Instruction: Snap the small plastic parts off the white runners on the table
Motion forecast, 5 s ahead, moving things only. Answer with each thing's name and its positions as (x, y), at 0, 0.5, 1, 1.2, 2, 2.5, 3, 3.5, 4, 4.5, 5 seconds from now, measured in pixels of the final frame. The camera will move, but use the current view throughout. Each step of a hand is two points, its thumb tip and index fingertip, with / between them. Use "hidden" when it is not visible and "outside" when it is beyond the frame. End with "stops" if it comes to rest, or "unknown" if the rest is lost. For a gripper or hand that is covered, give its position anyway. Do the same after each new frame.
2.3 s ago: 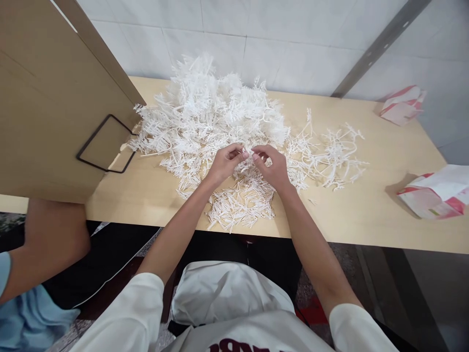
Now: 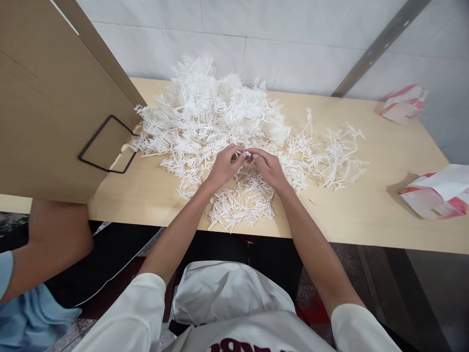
white branching plastic runner: (246, 159) (246, 162) (246, 161) (246, 161) (246, 160) (245, 159) (235, 164) (237, 161) (245, 157) (244, 157) (259, 149)
left hand: (246, 154)/(247, 155) (248, 165)/(247, 166) (247, 160)/(246, 162) (247, 162)/(245, 163) (251, 154)/(248, 159) (245, 154)/(244, 158) (234, 145)/(240, 134) (228, 140)/(226, 131) (241, 148)/(242, 140) (223, 137)/(227, 141) (246, 151)/(248, 150)
right hand: (251, 154)/(244, 152) (251, 161)/(252, 166) (249, 159)/(248, 161) (250, 160)/(249, 164) (250, 155)/(250, 158) (258, 155)/(258, 161) (240, 163)/(238, 147) (244, 160)/(241, 149) (255, 152)/(251, 149) (253, 153)/(250, 153) (274, 139)/(262, 134)

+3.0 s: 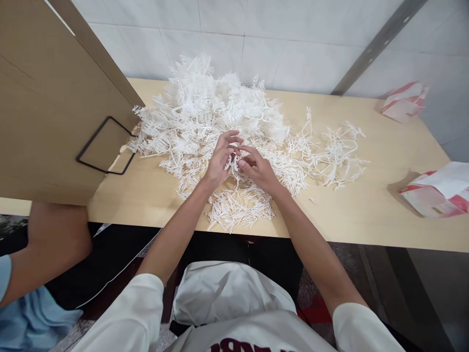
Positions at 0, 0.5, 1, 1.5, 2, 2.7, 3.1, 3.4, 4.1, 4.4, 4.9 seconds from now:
white branching plastic runner: (234, 164) (236, 161) (244, 157) (244, 157) (258, 149) (228, 151) (227, 151) (228, 148) (219, 155) (227, 149) (236, 164)
left hand: (233, 145)/(239, 134) (227, 140)/(225, 131) (240, 148)/(241, 140) (222, 137)/(226, 141) (246, 151)/(247, 150) (234, 138)/(239, 126) (222, 131)/(231, 123) (222, 130)/(236, 123) (208, 125)/(215, 132) (213, 130)/(213, 151) (231, 140)/(242, 144)
right hand: (240, 163)/(237, 147) (244, 160)/(240, 149) (254, 152)/(250, 149) (252, 153)/(250, 153) (274, 139)/(261, 133) (234, 170)/(238, 147) (245, 154)/(245, 162) (260, 143)/(258, 154) (238, 169)/(234, 169) (250, 154)/(248, 150) (241, 156)/(238, 161)

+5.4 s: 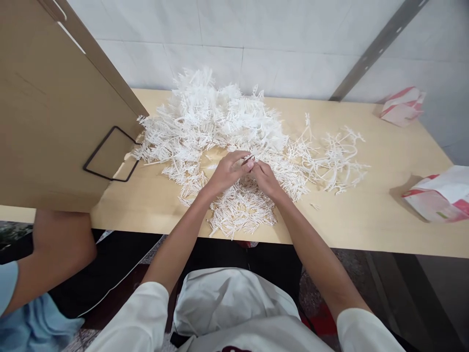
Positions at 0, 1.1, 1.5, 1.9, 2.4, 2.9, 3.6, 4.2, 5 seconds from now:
white branching plastic runner: (249, 163) (286, 151) (298, 148) (310, 145) (333, 148) (281, 153) (267, 199) (274, 196) (269, 184)
left hand: (253, 163)/(253, 156) (250, 166)/(249, 168) (260, 173)/(258, 155) (242, 154)/(233, 157) (193, 136)/(192, 151) (251, 170)/(249, 147) (242, 155)/(245, 158) (248, 157)/(245, 165) (244, 152)/(242, 167)
right hand: (248, 159)/(245, 171) (273, 148)/(280, 155) (284, 142)/(286, 140) (293, 142)/(301, 140) (320, 139)/(329, 140) (267, 150)/(271, 149) (251, 163)/(247, 146) (249, 164)/(246, 158) (261, 151)/(253, 162)

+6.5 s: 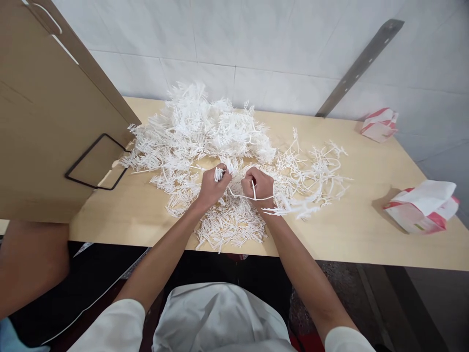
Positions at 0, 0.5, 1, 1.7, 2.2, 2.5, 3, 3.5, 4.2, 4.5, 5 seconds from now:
white branching plastic runner: (265, 198) (264, 199) (264, 203) (264, 202) (261, 195) (261, 194) (251, 186) (256, 190) (255, 193) (255, 188) (254, 192)
left hand: (230, 173)/(227, 180) (234, 168)/(232, 181) (243, 179)/(234, 187) (242, 177)/(234, 187) (241, 177)/(234, 187) (239, 178)/(232, 184) (234, 176)/(229, 184) (233, 172)/(228, 181) (235, 174)/(232, 178) (235, 167)/(236, 176) (240, 174)/(238, 185)
right hand: (247, 177)/(247, 182) (237, 172)/(234, 172) (240, 179)/(240, 179) (240, 170)/(239, 176) (236, 175)/(239, 178) (235, 177)/(239, 179) (237, 177)/(238, 181) (237, 174)/(239, 177) (239, 170)/(237, 180) (245, 165)/(244, 161) (239, 170)/(239, 175)

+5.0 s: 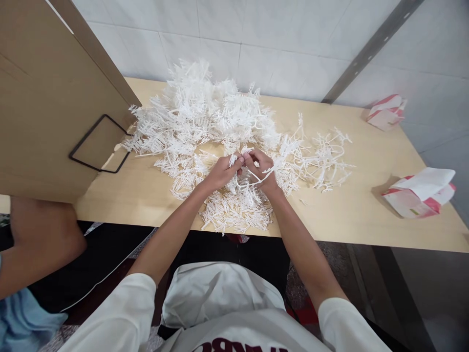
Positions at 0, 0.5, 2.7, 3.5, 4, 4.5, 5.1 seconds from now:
white branching plastic runner: (259, 176) (257, 170) (253, 167) (258, 164) (257, 168) (259, 174) (257, 167)
left hand: (245, 158)/(243, 169) (239, 157)/(239, 161) (240, 162)/(241, 158) (239, 151)/(236, 145) (239, 156)/(239, 149) (249, 162)/(246, 157) (241, 156)/(245, 157)
right hand: (244, 154)/(244, 160) (250, 153)/(247, 150) unknown

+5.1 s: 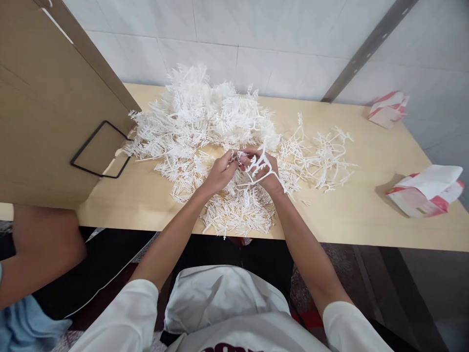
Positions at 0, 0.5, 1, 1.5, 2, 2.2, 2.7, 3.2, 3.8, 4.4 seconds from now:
white branching plastic runner: (256, 169) (257, 173) (259, 180) (218, 205) (216, 205) (217, 203) (220, 206) (219, 207) (222, 205) (221, 203)
right hand: (242, 158)/(242, 151) (243, 157)/(239, 158) (245, 155)/(246, 168) (243, 157)/(245, 167) (247, 154)/(248, 167) (258, 146)/(256, 162) (240, 158)/(239, 159) (239, 165)/(240, 168) (245, 160)/(248, 171) (239, 160)/(236, 159)

